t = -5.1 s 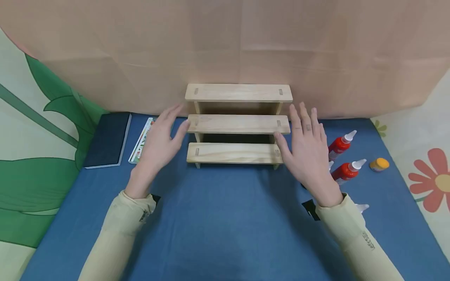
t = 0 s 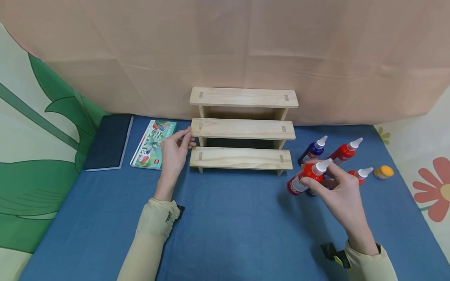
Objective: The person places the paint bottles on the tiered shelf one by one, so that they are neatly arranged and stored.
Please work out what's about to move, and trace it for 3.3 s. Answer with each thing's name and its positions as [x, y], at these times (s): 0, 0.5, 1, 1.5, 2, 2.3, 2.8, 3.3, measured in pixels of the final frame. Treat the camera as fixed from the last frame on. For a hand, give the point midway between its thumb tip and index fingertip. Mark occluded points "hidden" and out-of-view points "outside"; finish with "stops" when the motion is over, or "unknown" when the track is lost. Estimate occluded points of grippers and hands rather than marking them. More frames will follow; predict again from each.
red paint bottle: [305, 179] [304, 163] [299, 154] [295, 138] [296, 127] [297, 121] [291, 118] [288, 116]
right hand: [302, 168] [301, 151] [297, 142] [293, 126] [294, 114] [294, 108] [290, 104] [285, 104]

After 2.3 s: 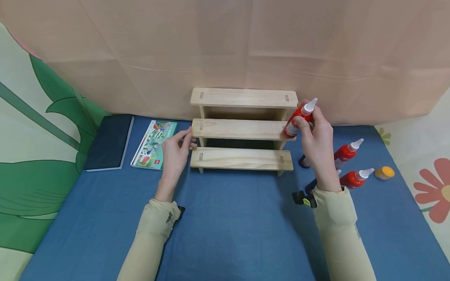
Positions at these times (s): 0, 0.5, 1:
red paint bottle: [297, 122] [292, 118] [289, 117]
right hand: [294, 109] [291, 105] [286, 105]

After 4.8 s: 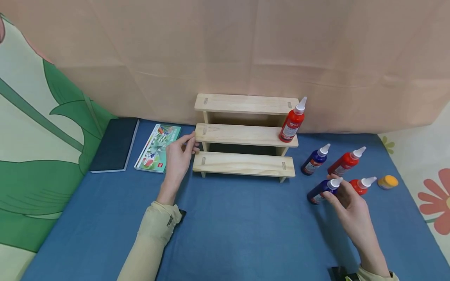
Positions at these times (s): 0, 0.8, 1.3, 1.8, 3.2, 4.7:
blue paint bottle: [322, 192] [322, 191] [322, 191] [319, 188] [306, 175] [284, 158]
right hand: [322, 181] [321, 182] [321, 182] [319, 178] [306, 165] [284, 149]

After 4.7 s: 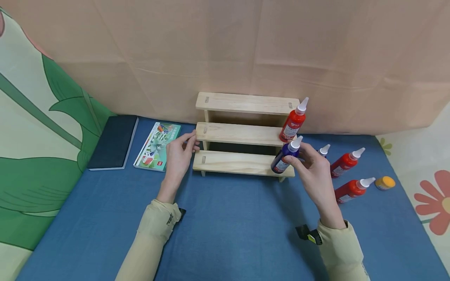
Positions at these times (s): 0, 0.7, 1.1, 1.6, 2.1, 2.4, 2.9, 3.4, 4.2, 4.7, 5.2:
blue paint bottle: [285, 158] [273, 148] [268, 142] [260, 132] [252, 125] stops
right hand: [285, 149] [272, 138] [268, 133] [258, 123] [250, 115] [249, 113] [248, 113] [255, 115] [272, 130] [288, 139] [300, 143]

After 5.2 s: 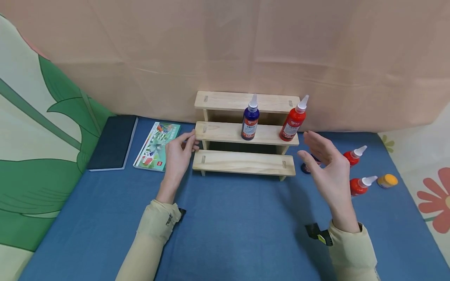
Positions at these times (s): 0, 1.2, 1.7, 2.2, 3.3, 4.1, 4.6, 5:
right hand: [300, 142] [336, 149] [347, 150] [358, 152] [358, 169] [354, 177] [354, 179] [354, 181]

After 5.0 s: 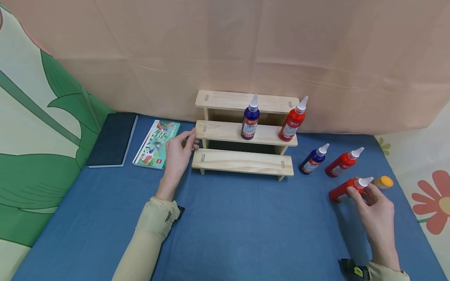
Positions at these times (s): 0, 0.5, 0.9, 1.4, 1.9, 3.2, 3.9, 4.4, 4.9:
orange-red paint bottle: [347, 190] [347, 191] [343, 191] [336, 187] [327, 183] [307, 175] [296, 171] [290, 171] [280, 166]
right hand: [350, 182] [351, 182] [348, 182] [342, 178] [331, 173] [311, 166] [300, 162] [293, 161] [282, 157]

